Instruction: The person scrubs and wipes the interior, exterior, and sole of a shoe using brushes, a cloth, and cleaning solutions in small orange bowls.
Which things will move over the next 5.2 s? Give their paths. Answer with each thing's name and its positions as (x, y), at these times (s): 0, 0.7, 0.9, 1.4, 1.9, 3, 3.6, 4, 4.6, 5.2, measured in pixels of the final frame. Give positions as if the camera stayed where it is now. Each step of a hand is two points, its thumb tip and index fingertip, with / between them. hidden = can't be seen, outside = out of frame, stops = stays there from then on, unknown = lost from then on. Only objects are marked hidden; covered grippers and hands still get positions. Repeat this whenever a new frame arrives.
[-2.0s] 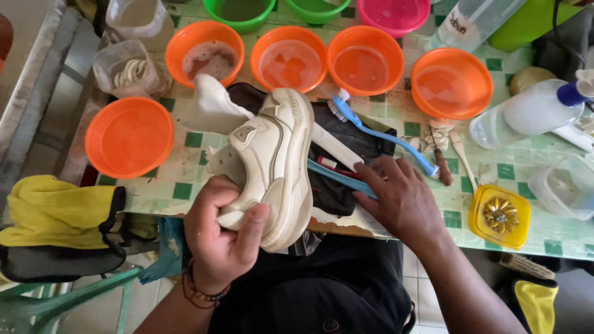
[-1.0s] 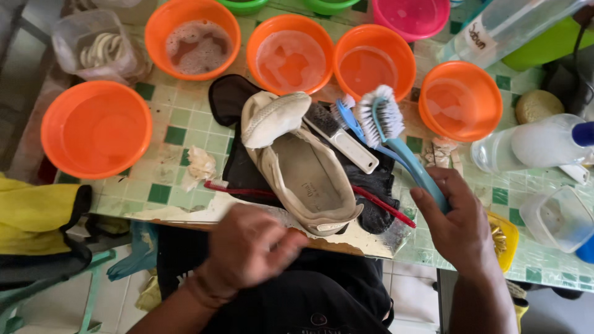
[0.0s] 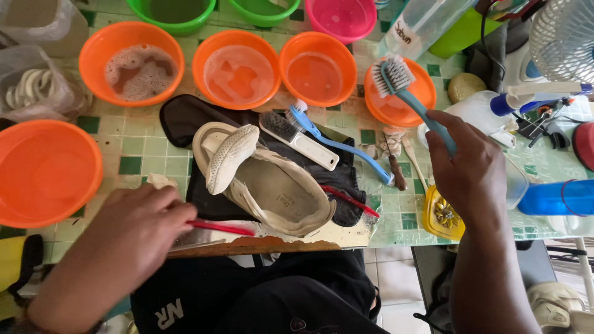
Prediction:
white sneaker: (263, 178) (263, 178) (263, 185) (249, 186) (251, 183) (267, 182) (267, 182) (258, 181) (268, 182) (272, 180)
teal scrub brush with round head: (416, 104) (264, 77) (253, 88) (304, 201) (294, 198) (290, 196) (300, 200) (273, 178) (302, 197) (315, 209)
red toothbrush: (215, 226) (151, 205) stops
left hand: (181, 235)/(191, 225) (241, 213)/(210, 140) (264, 186)/(255, 140) (235, 174)/(240, 151) (236, 179)/(241, 154) (254, 177)/(247, 151) (253, 179)/(255, 148) (252, 179)/(250, 150) (255, 177)/(248, 144) (256, 179)/(257, 145)
right hand: (434, 143)/(430, 120) (287, 105)/(274, 85) (271, 102)/(265, 94) (348, 228)/(318, 216) (334, 228)/(309, 207) (342, 229)/(309, 212) (363, 233)/(316, 194) (325, 211)/(284, 180) (341, 231)/(309, 199) (375, 243)/(329, 213)

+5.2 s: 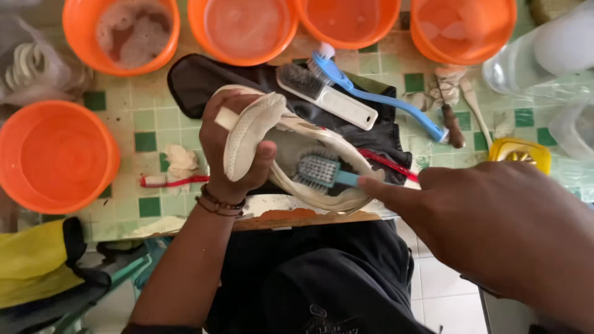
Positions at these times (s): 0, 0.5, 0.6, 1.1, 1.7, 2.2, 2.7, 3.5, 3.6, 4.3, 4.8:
white sneaker: (292, 150) (286, 139) (298, 148) (299, 146) (293, 149) (274, 158) (271, 153) (274, 153) (282, 155) (296, 150) (291, 153)
teal scrub brush with round head: (348, 178) (298, 153) (315, 159) (368, 162) (271, 12) (387, 163) (305, 154) (323, 172) (333, 174) (340, 171) (413, 151)
left hand: (270, 151)/(270, 105) (274, 154)/(282, 113) (273, 155)/(274, 110) (267, 147)/(277, 108) (251, 146)/(275, 111) (240, 152)/(260, 116) (252, 154)/(268, 101) (248, 155)/(258, 123) (258, 155)/(264, 124) (270, 149)/(253, 104) (277, 151)/(224, 97)
right hand: (427, 219)/(366, 182) (314, 175)/(297, 165) (379, 198)/(326, 171) (488, 169)/(411, 151) (314, 40)/(308, 32) (488, 279)/(447, 155) (350, 191)/(308, 160) (379, 213)/(333, 178) (393, 217)/(354, 178) (403, 194)/(362, 184) (503, 198)/(475, 152)

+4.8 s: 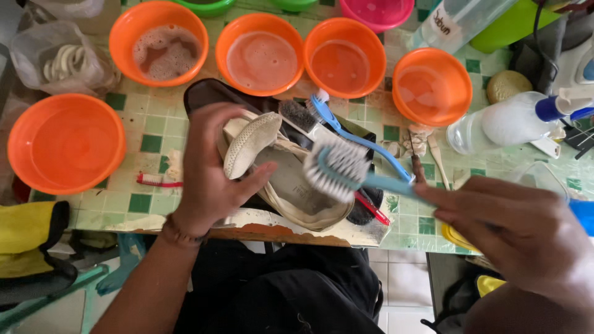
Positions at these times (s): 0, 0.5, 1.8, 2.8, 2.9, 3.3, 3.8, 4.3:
white sneaker: (286, 169) (275, 180) (257, 227) (272, 210) (273, 208) (277, 206) (270, 207) (280, 205)
teal scrub brush with round head: (381, 182) (374, 109) (294, 218) (281, 198) (305, 219) (297, 205) (279, 196) (359, 183)
left hand: (275, 166)/(242, 118) (261, 208)/(242, 236) (207, 205)/(210, 199) (234, 194)/(250, 166) (232, 193)/(248, 164) (238, 191)/(252, 162) (235, 193)/(249, 162) (239, 186)/(249, 161)
right hand: (442, 227)/(424, 188) (394, 141)/(392, 113) (354, 248)/(330, 237) (328, 246)/(307, 202) (396, 283)/(337, 228) (360, 250)/(327, 211) (346, 244)/(299, 206) (422, 228)/(415, 245)

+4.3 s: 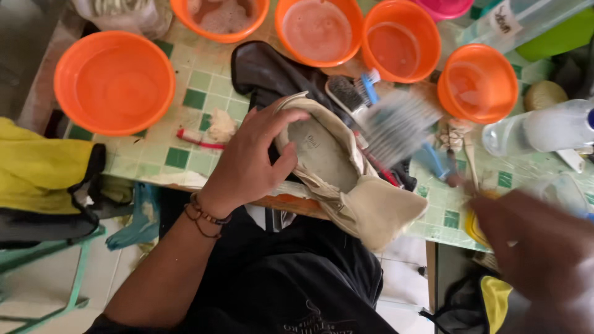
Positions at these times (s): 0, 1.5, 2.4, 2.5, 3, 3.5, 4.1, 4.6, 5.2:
white sneaker: (336, 172) (283, 135) (211, 101) (214, 99) (220, 85) (209, 79) (218, 82) (241, 102) (243, 100)
teal scrub brush with round head: (429, 156) (398, 131) stops
white flat brush with dark bristles: (351, 100) (351, 100) (355, 105) (356, 111) (354, 101) (335, 40) (290, 129) (311, 132) (296, 149)
left hand: (297, 148)/(311, 124) (240, 213)/(259, 178) (181, 182)/(199, 134) (184, 179)/(200, 131) (196, 157)/(208, 114) (199, 155)/(213, 114) (236, 164)/(211, 150) (221, 177)/(213, 139) (207, 155)/(222, 130)
right hand: (479, 208)/(469, 224) (424, 173)/(441, 148) (377, 145)/(387, 133) (387, 142)/(388, 132) (351, 119)/(374, 106) (329, 24)/(342, 34) (260, 128)/(308, 117) (342, 71)/(359, 75) (294, 136)/(322, 134)

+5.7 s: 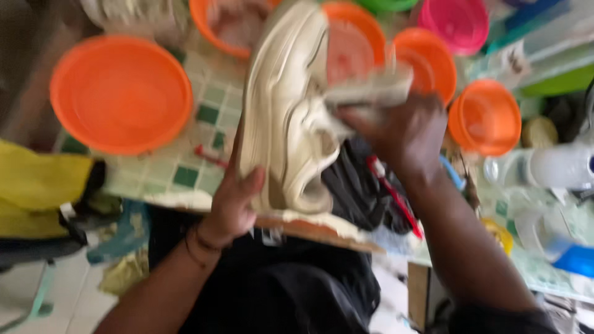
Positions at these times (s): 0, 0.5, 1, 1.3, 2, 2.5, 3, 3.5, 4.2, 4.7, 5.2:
white sneaker: (292, 111) (298, 133) (298, 140) (288, 128) (283, 118) (281, 116) (292, 136) (282, 126) (300, 129) (323, 185) (336, 193)
white flat brush with dark bristles: (357, 115) (362, 126) (362, 151) (328, 197) (403, 51) (401, 150) (377, 156) (352, 163) (355, 191) (406, 169) (371, 67)
left hand: (260, 216)/(254, 183) (263, 183)/(280, 150) (268, 196)/(262, 167) (266, 214)/(248, 191) (242, 178)/(267, 150) (260, 194)/(257, 164) (276, 215)/(260, 181) (267, 209)/(252, 183) (236, 182)/(271, 161) (281, 223)/(304, 201) (291, 267)/(262, 193)
right hand: (338, 146)/(361, 150) (340, 133)/(392, 142) (340, 145)/(401, 159) (320, 197)/(380, 191) (384, 55)/(429, 70) (401, 143)/(439, 167) (334, 188)/(359, 175) (336, 169)/(366, 166) (371, 190)/(402, 183) (415, 157)/(449, 178) (373, 68)/(402, 69)

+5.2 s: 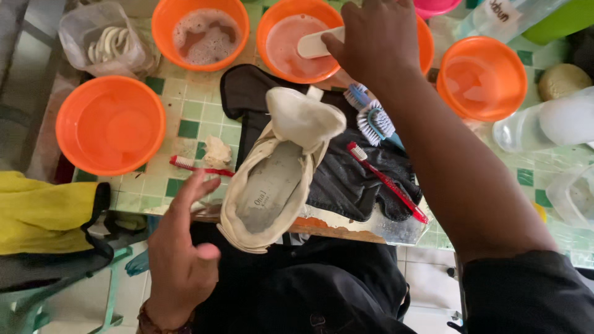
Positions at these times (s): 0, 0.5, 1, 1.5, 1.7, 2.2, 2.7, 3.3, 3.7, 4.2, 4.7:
white sneaker: (277, 172) (281, 153) (280, 153) (285, 157) (289, 153) (285, 161) (276, 197) (263, 171) (266, 171) (263, 171) (260, 181)
white flat brush with dark bristles: (325, 43) (341, 166) (318, 193) (329, 189) (327, 192) (407, 142) (402, 58) (345, 71) (319, 171) (350, 141) (326, 190)
left hand: (225, 244)/(208, 181) (298, 219)/(303, 193) (295, 212)/(295, 218) (292, 227)/(302, 216) (295, 232)/(307, 204) (244, 186)/(269, 162) (329, 235)/(309, 239) (308, 193)/(304, 175) (302, 190)/(306, 182) (292, 209)/(291, 196) (284, 207)/(282, 211)
right hand: (327, 43)/(358, 37) (354, 137)/(379, 156) (331, 171)/(366, 174) (324, 188)/(358, 187) (327, 187)/(365, 189) (418, 131)/(446, 161) (417, 54)/(450, 89) (357, 74)/(387, 97) (334, 163)/(368, 184) (355, 156)/(368, 155) (328, 183)/(369, 197)

